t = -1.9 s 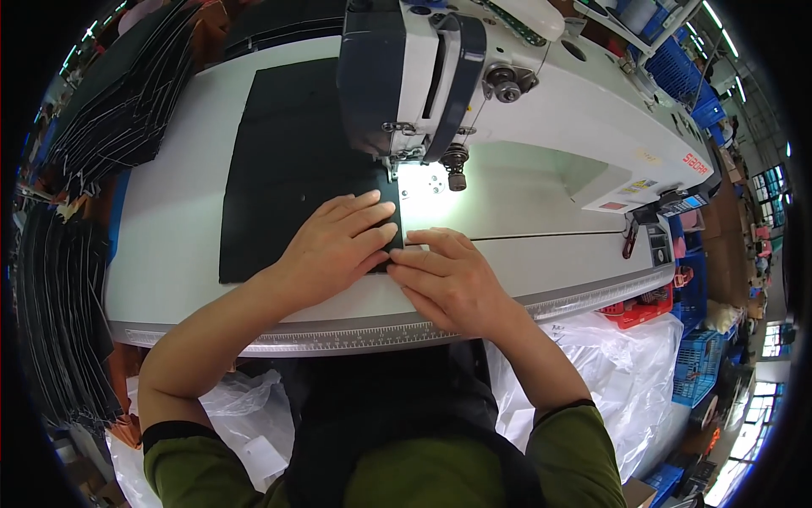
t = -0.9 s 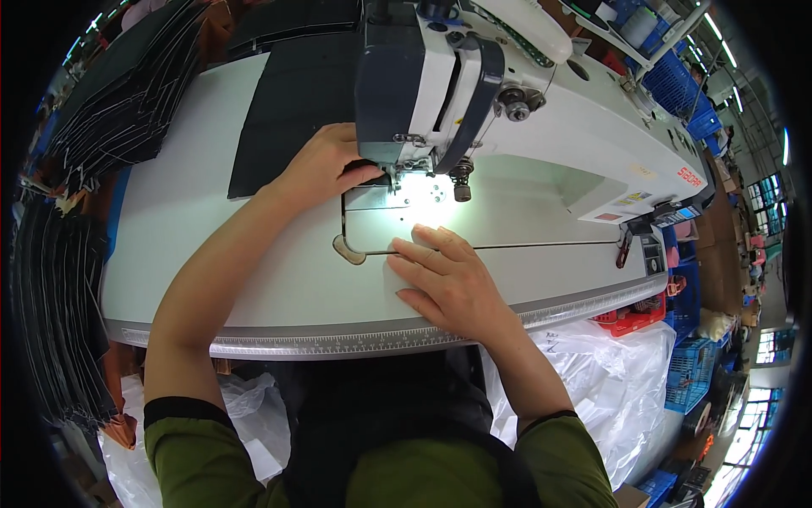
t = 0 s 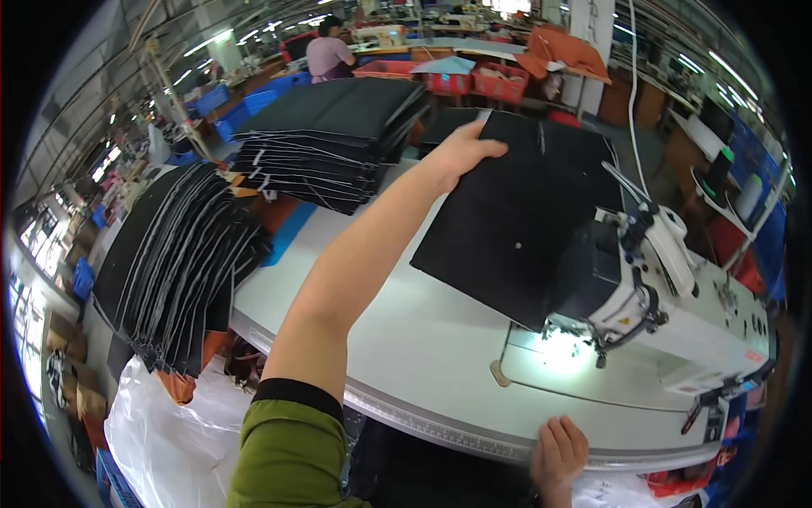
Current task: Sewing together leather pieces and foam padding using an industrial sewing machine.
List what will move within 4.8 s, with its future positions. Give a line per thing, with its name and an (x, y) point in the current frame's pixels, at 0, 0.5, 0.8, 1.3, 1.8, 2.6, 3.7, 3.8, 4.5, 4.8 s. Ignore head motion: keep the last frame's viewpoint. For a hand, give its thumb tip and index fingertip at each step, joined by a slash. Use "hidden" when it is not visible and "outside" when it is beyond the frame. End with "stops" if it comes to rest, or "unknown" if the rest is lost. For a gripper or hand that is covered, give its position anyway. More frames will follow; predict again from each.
black leather panel: (527, 216) (326, 87) (335, 100) (335, 100) hidden hidden hidden hidden hidden hidden
black leather panel: (133, 235) (133, 235) (133, 235) (142, 246) (144, 338) (369, 330) (360, 346) (360, 345) (330, 313) (337, 309)
white foam pad: hidden hidden hidden (264, 478) (264, 478) (287, 477) (342, 490) (338, 487) (306, 409) (311, 404)
left hand: (500, 151)/(506, 136) (284, 80)/(279, 81) (258, 137)/(252, 143) (144, 212)/(146, 211) (202, 260)/(202, 243) (288, 493)/(289, 470) (326, 387)/(334, 367) (325, 386)/(334, 367) (321, 383)/(327, 363) (332, 371)/(335, 350)

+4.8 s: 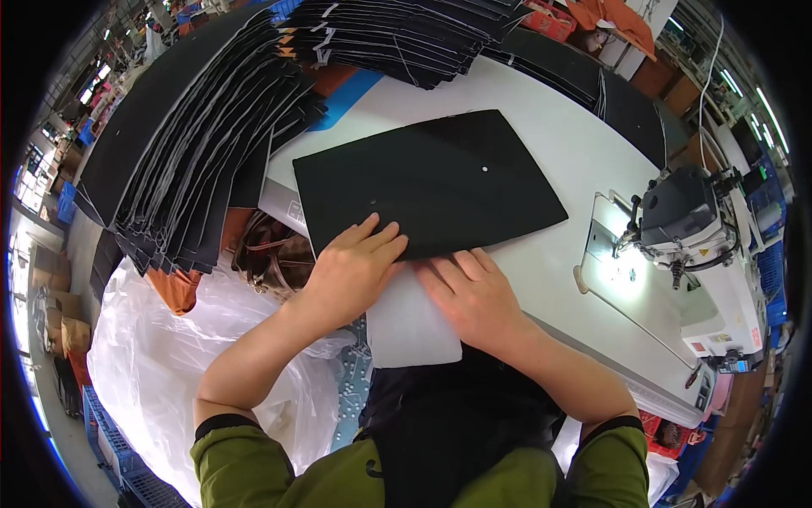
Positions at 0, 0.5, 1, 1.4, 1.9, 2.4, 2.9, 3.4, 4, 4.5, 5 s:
black leather panel: (429, 183) (502, 224) (485, 208) (478, 205) (471, 206) (468, 212) (474, 210) (473, 210) (507, 273) (591, 340) (605, 336)
white foam pad: (412, 302) (443, 314) hidden hidden hidden hidden hidden hidden hidden hidden hidden
left hand: (394, 264)/(402, 238) (450, 293)/(470, 268) (429, 277)/(446, 245) (423, 276)/(437, 244) (405, 191)/(415, 171) (410, 182)/(417, 167) (415, 176)/(417, 166) (417, 173)/(417, 164) (447, 247)/(457, 207) (577, 310)/(588, 281) (588, 299)/(600, 272)
right hand: (439, 288)/(424, 265) (455, 272)/(444, 238) (518, 198)/(486, 185) (497, 193)/(472, 176) (499, 202)/(467, 183) (521, 196)/(487, 175) (477, 207)/(466, 177) (448, 217)/(445, 190) (484, 404)/(479, 362) (615, 288)/(623, 269) (616, 281)/(609, 265)

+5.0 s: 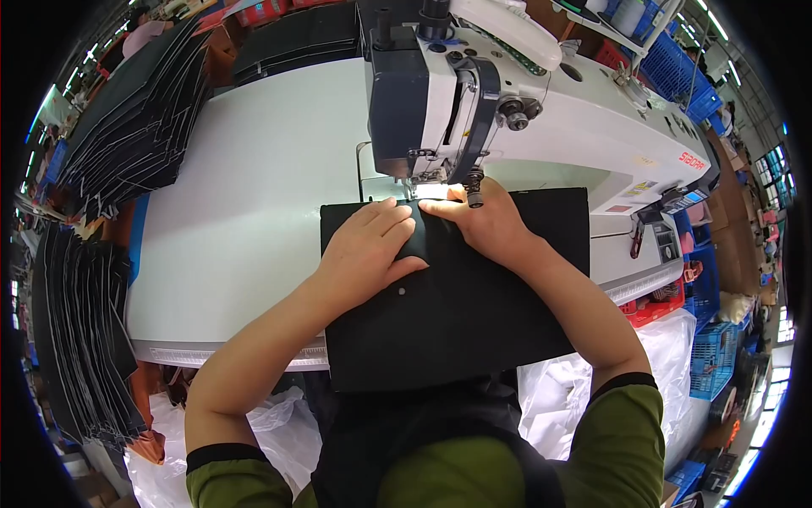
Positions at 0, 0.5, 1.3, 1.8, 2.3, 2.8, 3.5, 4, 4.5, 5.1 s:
black leather panel: (459, 290) (463, 282) (460, 283) (464, 278) (460, 270) (460, 274) (460, 258) (454, 222) (449, 193) (438, 160)
left hand: (418, 260)/(410, 226) (420, 252)/(410, 219) (420, 252)/(411, 220) (414, 240)/(409, 214) (416, 349)/(422, 335) (418, 352)/(425, 341) (391, 347)/(408, 328) (382, 307)/(402, 288) (375, 268)/(396, 248) (375, 217)/(393, 201)
right hand: (452, 212)/(428, 204) (446, 205)/(427, 198) (468, 182)/(474, 174) (445, 281)/(440, 260) (441, 321)/(428, 306) (442, 325)/(427, 308) (452, 330)/(431, 317) (448, 293)/(426, 276) (440, 257)/(420, 245) (445, 224)/(429, 214)

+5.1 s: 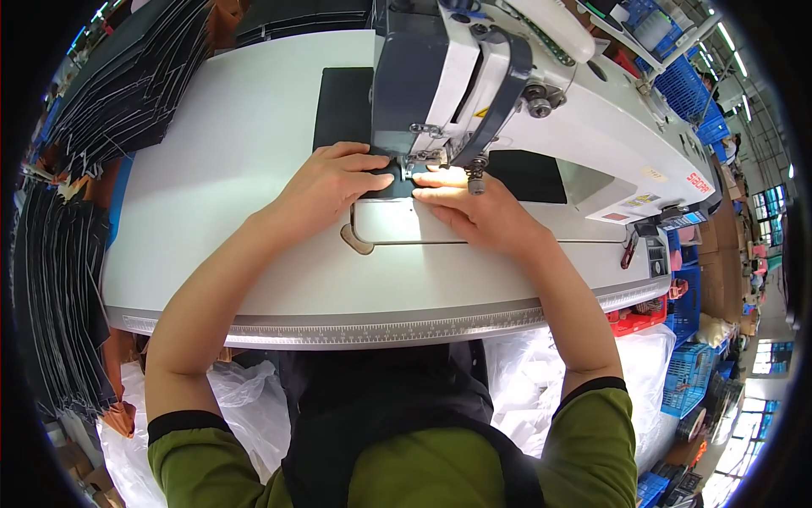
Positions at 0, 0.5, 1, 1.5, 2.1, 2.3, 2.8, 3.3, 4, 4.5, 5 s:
black leather panel: (438, 142) (439, 125) (439, 128) (362, 276) (360, 275) (361, 272) (362, 265) (365, 267) (372, 262) (365, 259) (357, 244)
white foam pad: hidden hidden hidden hidden hidden hidden hidden hidden hidden (507, 426) (503, 407)
left hand: (364, 194)/(385, 179) (364, 170)/(381, 162) (384, 144)/(391, 132) (307, 312)/(297, 301) (401, 259)/(403, 201) (402, 256)/(402, 196) (402, 248)/(399, 193) (401, 251)/(397, 196) (372, 242)/(391, 186) (313, 317)/(349, 279) (307, 323)/(325, 305)
right hand: (437, 209)/(421, 197) (429, 195)/(420, 183) (454, 186)/(450, 174) (457, 189)/(474, 180) (432, 198)/(445, 194) (429, 190)/(446, 189) (444, 184)/(457, 184) (464, 173)/(469, 167) (403, 277)/(411, 249) (518, 407)/(543, 395) (503, 417)/(514, 407)

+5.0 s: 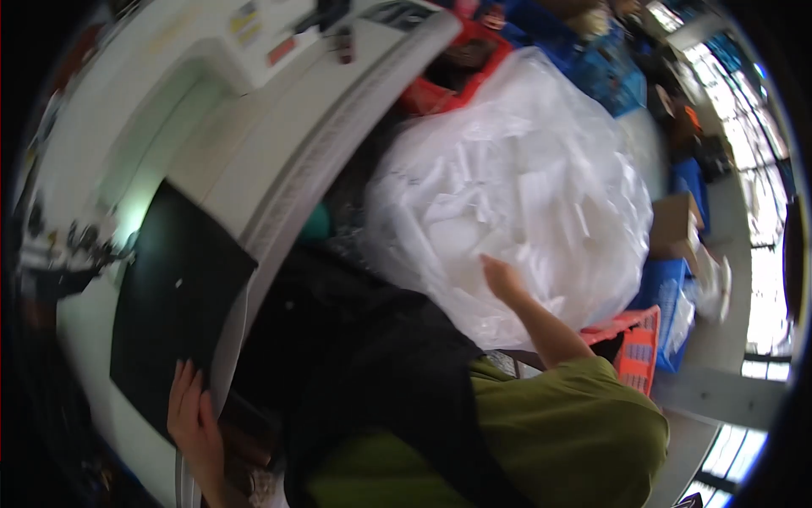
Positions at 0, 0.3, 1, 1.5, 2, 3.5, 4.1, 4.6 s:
black leather panel: (171, 317) (186, 310) (185, 314) (191, 316) (189, 315) (196, 293) (192, 289) (190, 307)
white foam pad: (476, 260) (419, 263) (268, 401) (285, 386) (270, 396) hidden hidden hidden
white foam pad with hole: hidden hidden hidden hidden hidden hidden (370, 498) outside
left hand: (206, 393)/(202, 371) (214, 379)/(211, 370) (227, 376)/(218, 364) (228, 387)/(205, 367) (217, 387)/(201, 375) (296, 432)/(276, 426) (367, 500)/(363, 498) outside
right hand: (485, 268)/(485, 250) (468, 258)/(452, 252) (299, 421)/(276, 429) (325, 365)/(292, 372) (285, 375)/(259, 377) (276, 277)/(265, 262) (276, 266)/(268, 255) (280, 290)/(263, 291)

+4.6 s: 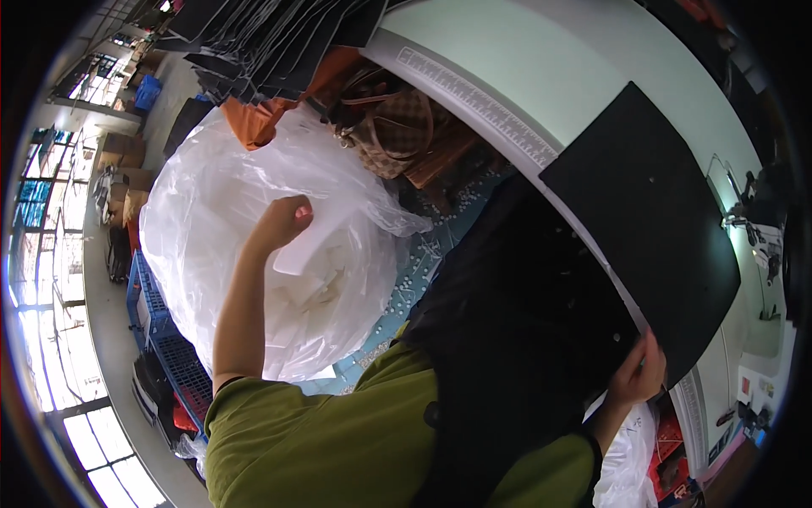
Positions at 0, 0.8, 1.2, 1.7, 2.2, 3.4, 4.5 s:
white foam pad with hole: (311, 235) (674, 389) (643, 408) (641, 414) (596, 381) (628, 365) hidden
left hand: (303, 220)/(305, 220) (625, 388)/(650, 382) (626, 377)/(651, 388) (630, 365)/(656, 367) (637, 314)/(649, 319) (636, 315)/(647, 325) (636, 318)/(647, 325)
right hand: (638, 344)/(645, 331) (629, 398)/(647, 379) (627, 424)/(643, 414) (613, 430)/(645, 422) (582, 411)/(602, 391) (630, 371)/(646, 362) (649, 371)/(663, 360)

